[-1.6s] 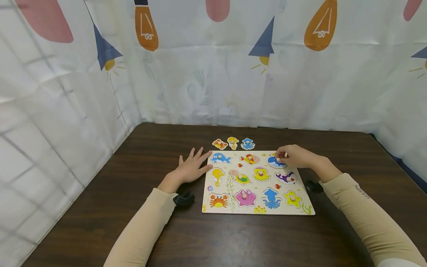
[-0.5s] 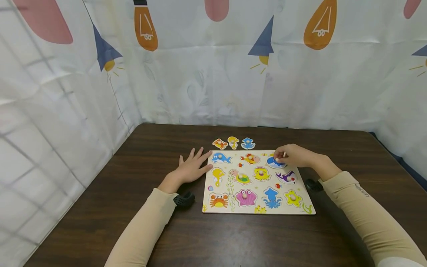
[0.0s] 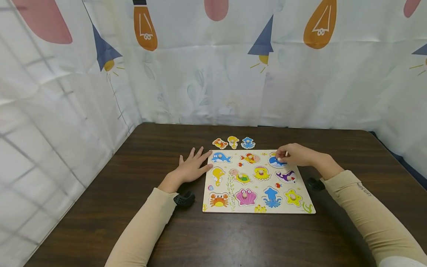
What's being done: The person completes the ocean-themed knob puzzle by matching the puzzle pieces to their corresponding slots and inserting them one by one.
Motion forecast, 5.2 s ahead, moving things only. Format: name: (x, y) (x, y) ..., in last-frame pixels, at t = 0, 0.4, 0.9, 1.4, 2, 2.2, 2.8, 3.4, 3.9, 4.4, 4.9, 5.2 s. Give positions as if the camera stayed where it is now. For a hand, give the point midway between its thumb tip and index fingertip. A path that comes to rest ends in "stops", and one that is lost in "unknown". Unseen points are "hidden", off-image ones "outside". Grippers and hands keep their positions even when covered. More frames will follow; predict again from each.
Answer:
right hand: (273, 162) (274, 162) (273, 161) (273, 162) (273, 162) (273, 161) (263, 145) (243, 141) (241, 142) (242, 143) (245, 142) (247, 143)

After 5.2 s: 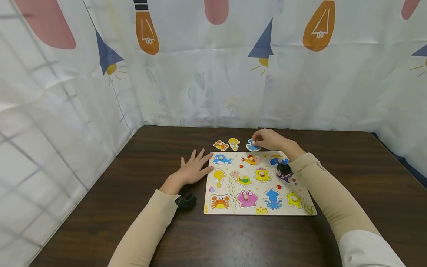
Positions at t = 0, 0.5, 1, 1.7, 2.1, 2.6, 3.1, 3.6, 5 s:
blue squid puzzle piece: (253, 145) (258, 152) (263, 168) (270, 189) (273, 199) stops
right hand: (248, 145) (252, 152) (258, 169) (264, 190) (267, 199) stops

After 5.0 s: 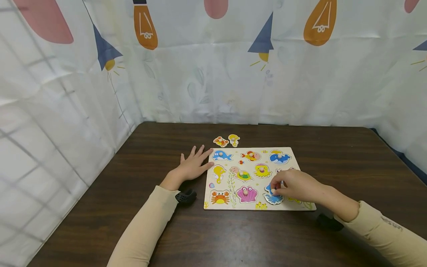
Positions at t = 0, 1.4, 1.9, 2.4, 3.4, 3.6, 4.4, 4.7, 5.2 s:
right hand: (267, 195) (265, 197) (266, 197) (270, 185) (247, 136) (237, 132) (228, 140) stops

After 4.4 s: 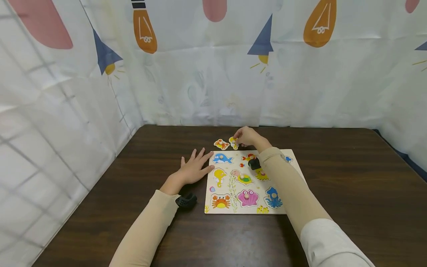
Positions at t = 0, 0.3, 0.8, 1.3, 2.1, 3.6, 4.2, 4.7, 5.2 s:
yellow seahorse puzzle piece: (234, 142) (234, 142) (234, 142) (238, 138) (239, 149) (219, 177) stops
right hand: (228, 142) (227, 144) (227, 143) (231, 138) (232, 149) (211, 178) stops

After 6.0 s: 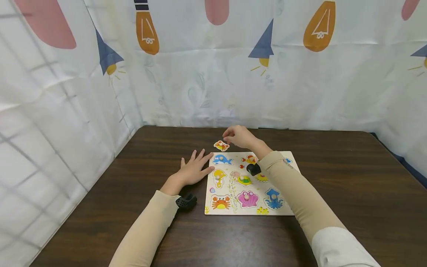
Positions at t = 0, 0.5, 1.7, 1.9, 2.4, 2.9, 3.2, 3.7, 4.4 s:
orange crab puzzle piece: (222, 146) (221, 145) (219, 144) (221, 142) (223, 149) (224, 167) (223, 175) (221, 195) (222, 202)
right hand: (217, 138) (215, 144) (213, 143) (214, 142) (216, 149) (217, 169) (217, 180) (213, 197) (213, 203)

